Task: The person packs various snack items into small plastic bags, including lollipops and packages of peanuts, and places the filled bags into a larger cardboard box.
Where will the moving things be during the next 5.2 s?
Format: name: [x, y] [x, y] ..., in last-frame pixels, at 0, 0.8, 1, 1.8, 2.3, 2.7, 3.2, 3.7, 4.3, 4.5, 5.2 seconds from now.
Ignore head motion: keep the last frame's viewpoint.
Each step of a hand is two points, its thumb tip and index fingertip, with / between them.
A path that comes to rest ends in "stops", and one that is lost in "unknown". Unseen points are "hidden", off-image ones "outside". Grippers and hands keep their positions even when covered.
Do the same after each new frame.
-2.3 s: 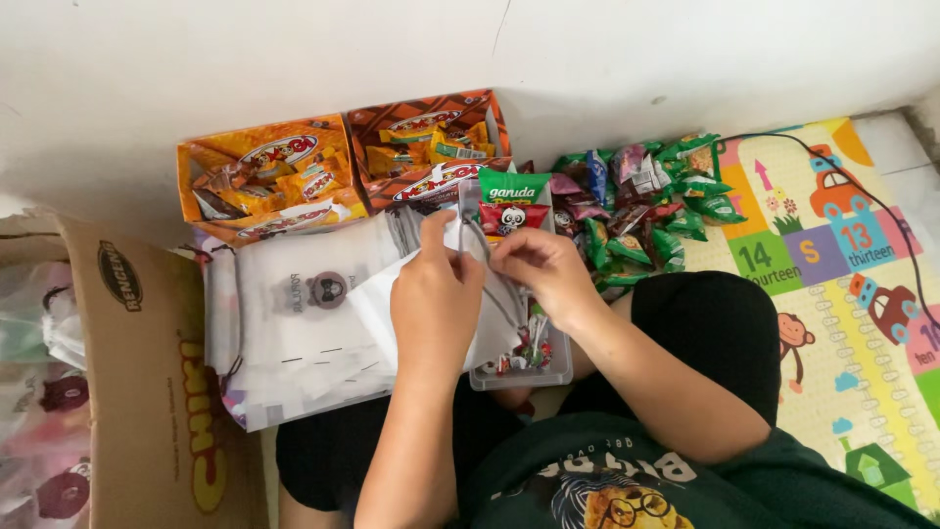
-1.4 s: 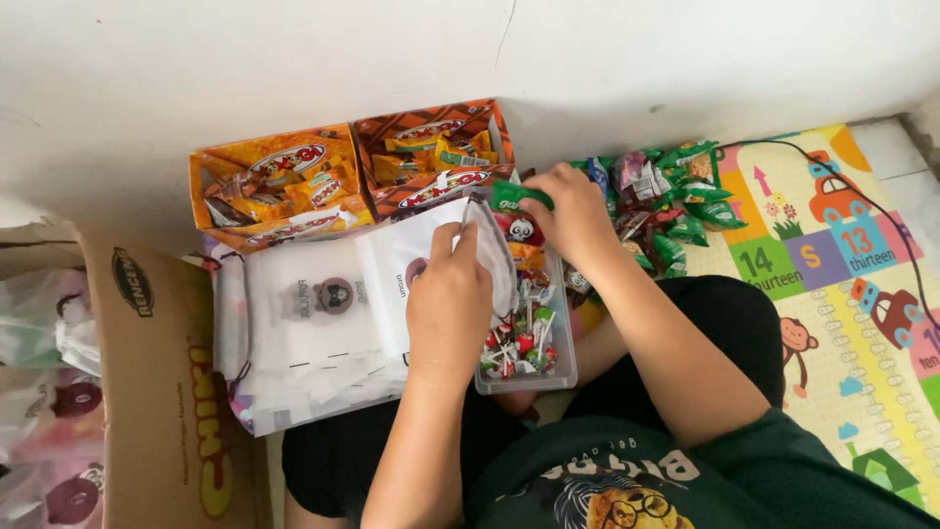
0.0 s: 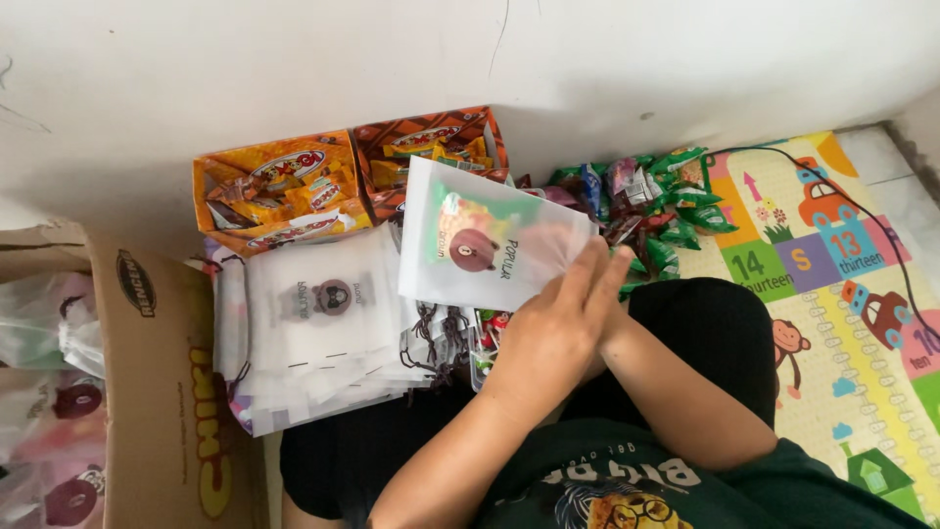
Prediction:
frosted drawstring bag with bear print: [492, 242] [524, 253] [528, 253] [408, 194] [425, 200] [435, 206] [452, 215] [487, 229] [499, 249] [496, 254] [509, 260]
green Garuda peanut packet: [470, 228] [496, 235] [499, 239] [366, 188] [381, 195] [391, 203] [415, 204] [458, 214] [459, 235] [454, 235] [485, 235]
red Hello Panda packet: [518, 225] [518, 225] [518, 225] [518, 225] [545, 211] [568, 200] [609, 186] [541, 211] [525, 253] [517, 252] [512, 283]
left hand: [590, 293]/[624, 248] [497, 298]/[477, 247] [500, 303]/[481, 252] [369, 227]/[361, 217] [384, 223]/[378, 216] [397, 220]/[391, 210] [411, 231]/[405, 218] [443, 237]/[432, 221] [482, 298]/[448, 222] [474, 281]/[445, 222] [492, 274]/[471, 222]
right hand: [527, 246]/[519, 234] [546, 240]/[532, 234] [549, 239]/[532, 236] [537, 250]/[531, 231] [512, 237]/[521, 208] [549, 222]/[571, 174] [608, 197]/[666, 146] [573, 243]/[583, 187] [553, 248]/[550, 228] [538, 263]/[526, 238] [547, 288]/[526, 264]

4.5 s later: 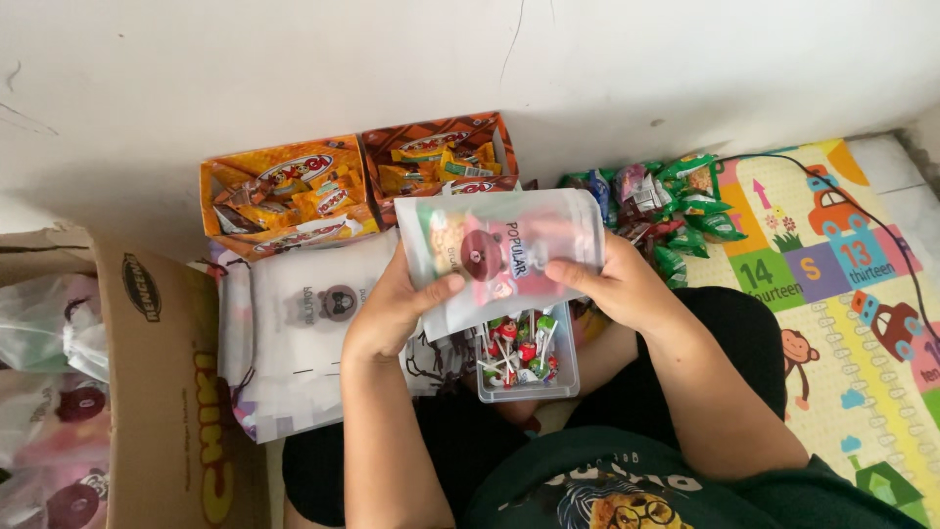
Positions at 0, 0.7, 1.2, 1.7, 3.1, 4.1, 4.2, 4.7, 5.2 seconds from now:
frosted drawstring bag with bear print: [499, 254] [512, 260] [525, 250] [524, 237] [525, 251] [523, 250] [528, 253] [522, 263] [487, 235]
green Garuda peanut packet: [458, 235] [489, 235] [499, 230] [494, 232] [497, 236] [492, 235] [494, 238] [489, 241] [438, 225]
red Hello Panda packet: [521, 253] [515, 284] [520, 280] [524, 264] [518, 283] [512, 286] [517, 286] [507, 300] [475, 274]
left hand: [478, 281]/[449, 221] [495, 275]/[475, 222] [521, 277]/[495, 230] [516, 284]/[485, 232] [525, 300]/[506, 247] [516, 283]/[498, 236] [505, 288]/[490, 237] [499, 274]/[490, 224] [458, 253]/[441, 231]
right hand: [542, 264]/[530, 239] [550, 289]/[530, 264] [551, 277]/[551, 256] [561, 281]/[562, 263] [556, 261]/[590, 284] [537, 292]/[564, 275] [544, 282]/[569, 270] [537, 295]/[547, 266] [542, 228]/[559, 238]

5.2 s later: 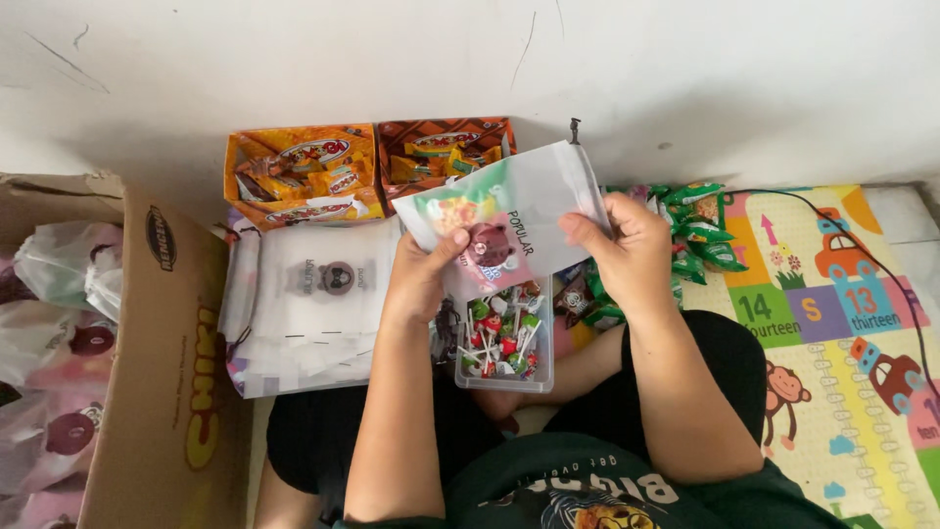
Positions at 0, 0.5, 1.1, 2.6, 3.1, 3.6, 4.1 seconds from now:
frosted drawstring bag with bear print: [507, 217] [452, 263] [482, 252] [551, 249] [548, 249] [551, 256] [548, 181]
green Garuda peanut packet: [463, 203] [444, 252] [429, 227] [527, 209] [520, 211] [526, 220] [493, 168]
red Hello Panda packet: [492, 253] [450, 307] [451, 283] [517, 262] [511, 265] [516, 275] [515, 226]
orange wrapped snack bar: hidden [540, 264] [621, 255] [575, 257] [577, 235] [578, 212] [580, 189]
left hand: [478, 231]/[464, 212] [383, 273]/[415, 246] [424, 269]/[441, 259] [504, 278]/[499, 247] [504, 284]/[490, 242] [508, 296]/[499, 252] [517, 248]/[491, 205]
right hand: [559, 215]/[575, 227] [531, 272]/[528, 252] [641, 272]/[707, 238] [570, 268]/[570, 253] [579, 252]/[582, 238] [588, 242]/[593, 229] [615, 258]/[614, 201]

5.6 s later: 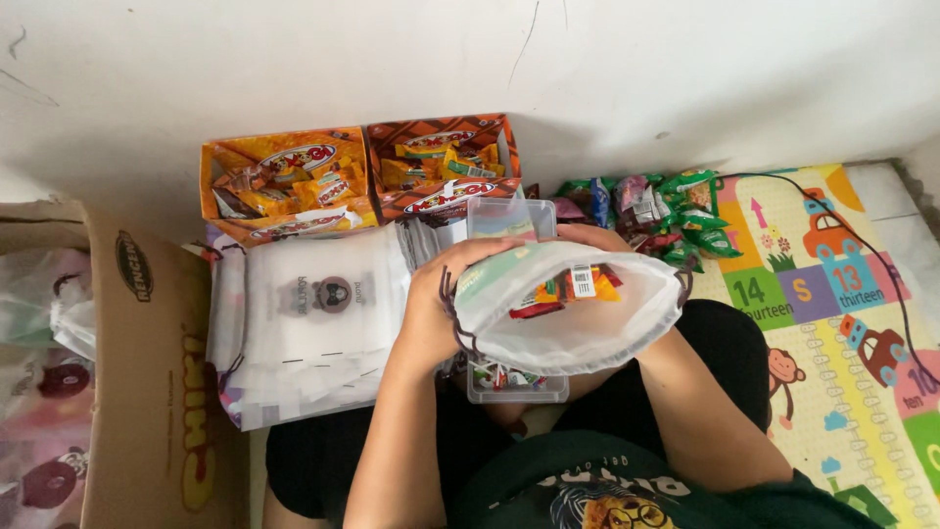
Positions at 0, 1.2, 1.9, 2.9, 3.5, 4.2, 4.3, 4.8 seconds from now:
frosted drawstring bag with bear print: [561, 304] [464, 282] [505, 249] [528, 266] [526, 255] [511, 210] [525, 217] [504, 209]
green Garuda peanut packet: [496, 272] [394, 275] [443, 259] [465, 282] [469, 280] [468, 249] [481, 249] [466, 241]
red Hello Panda packet: [536, 306] [439, 280] [479, 262] hidden hidden [544, 262] [557, 267] [541, 249]
orange wrapped snack bar: [585, 284] [479, 264] [510, 240] [582, 259] [568, 237] [546, 185] [560, 194] [534, 174]
left hand: [529, 302]/[515, 244] [431, 270]/[417, 227] [458, 261]/[444, 221] [465, 308]/[489, 243] [505, 308]/[490, 239] [518, 276]/[490, 256] [535, 275]/[505, 253] [522, 256]/[490, 245]
right hand: [552, 293]/[550, 242] [547, 285]/[542, 259] [570, 280]/[554, 241] [607, 264]/[613, 252] [623, 242]/[600, 229] [537, 293]/[549, 199] [535, 285]/[546, 225] [570, 232]/[555, 203]

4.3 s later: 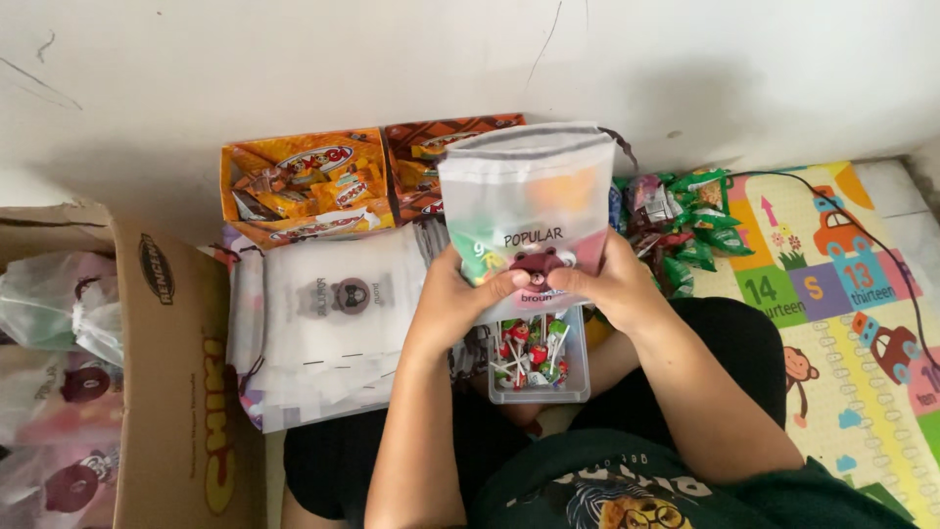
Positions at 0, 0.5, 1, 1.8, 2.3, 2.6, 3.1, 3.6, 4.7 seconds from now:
frosted drawstring bag with bear print: [526, 217] [505, 210] [474, 193] [508, 204] [508, 206] [512, 209] [549, 269] [547, 267] [522, 268]
green Garuda peanut packet: [482, 250] [467, 243] [436, 232] [461, 246] [457, 247] [464, 253] [507, 261] [484, 268] hidden
red Hello Panda packet: [558, 267] [543, 249] [513, 227] [544, 257] [538, 262] [541, 265] [521, 285] [525, 280] hidden
orange wrapped snack bar: [561, 194] [534, 175] [494, 151] [545, 182] [542, 196] [547, 201] [574, 265] [555, 268] hidden
left hand: [536, 275]/[506, 254] [523, 257]/[491, 246] [519, 284]/[464, 213] [528, 293]/[482, 223] [519, 288]/[480, 233] [521, 296]/[480, 234] [520, 297]/[498, 237] [505, 287]/[506, 244] [432, 247]/[445, 242]
right hand: [537, 285]/[547, 226] [571, 232]/[556, 204] [561, 264]/[575, 215] [537, 289]/[548, 241] [532, 296]/[545, 251] [534, 293]/[547, 254] [550, 280]/[555, 240] [577, 259]/[580, 239] [629, 219]/[580, 215]

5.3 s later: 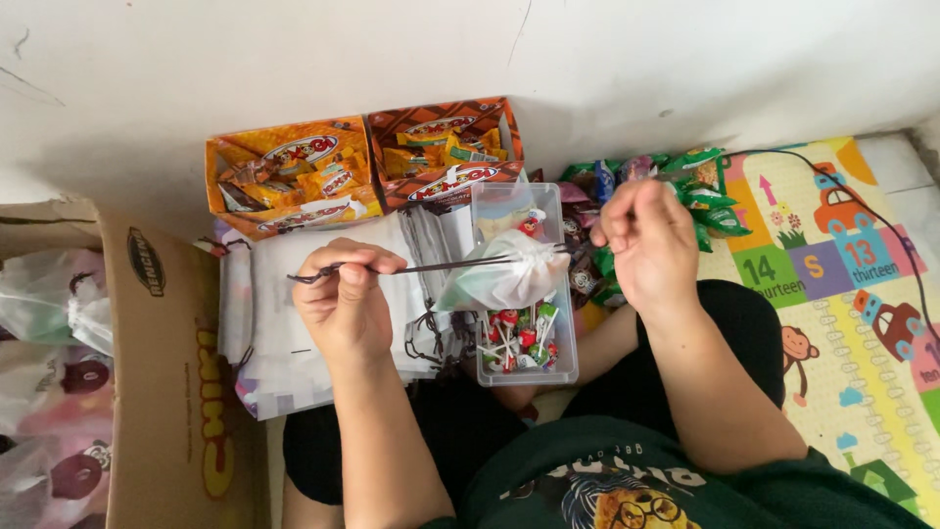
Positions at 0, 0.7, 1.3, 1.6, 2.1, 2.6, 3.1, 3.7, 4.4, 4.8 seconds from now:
frosted drawstring bag with bear print: [507, 273] [526, 251] [489, 225] [497, 222] [517, 228] [520, 230] [519, 226] [508, 227] [518, 231] [557, 225]
green Garuda peanut packet: [467, 287] [482, 268] [445, 240] [453, 241] [505, 245] [501, 251] [504, 249] [484, 242] [503, 238] [519, 234]
red Hello Panda packet: hidden hidden [511, 236] [522, 230] [531, 221] [530, 226] [526, 229] [522, 231] [527, 232] [557, 222]
left hand: [353, 262]/[367, 258] [529, 301]/[509, 226] [474, 210]/[442, 204] [462, 221]/[417, 209] [476, 291]/[459, 202] [485, 259]/[470, 240] [466, 243]/[471, 247] [455, 242]/[455, 254] [446, 241]/[450, 250] [430, 231]/[524, 256]
right hand: [653, 187]/[616, 215] [520, 244]/[526, 212] [544, 259]/[556, 185] [549, 264]/[554, 219] [577, 227]/[574, 219] [581, 231]/[587, 230] [579, 235]/[571, 239] [567, 244]/[567, 244] [588, 228]/[575, 239] [581, 254]/[564, 263]

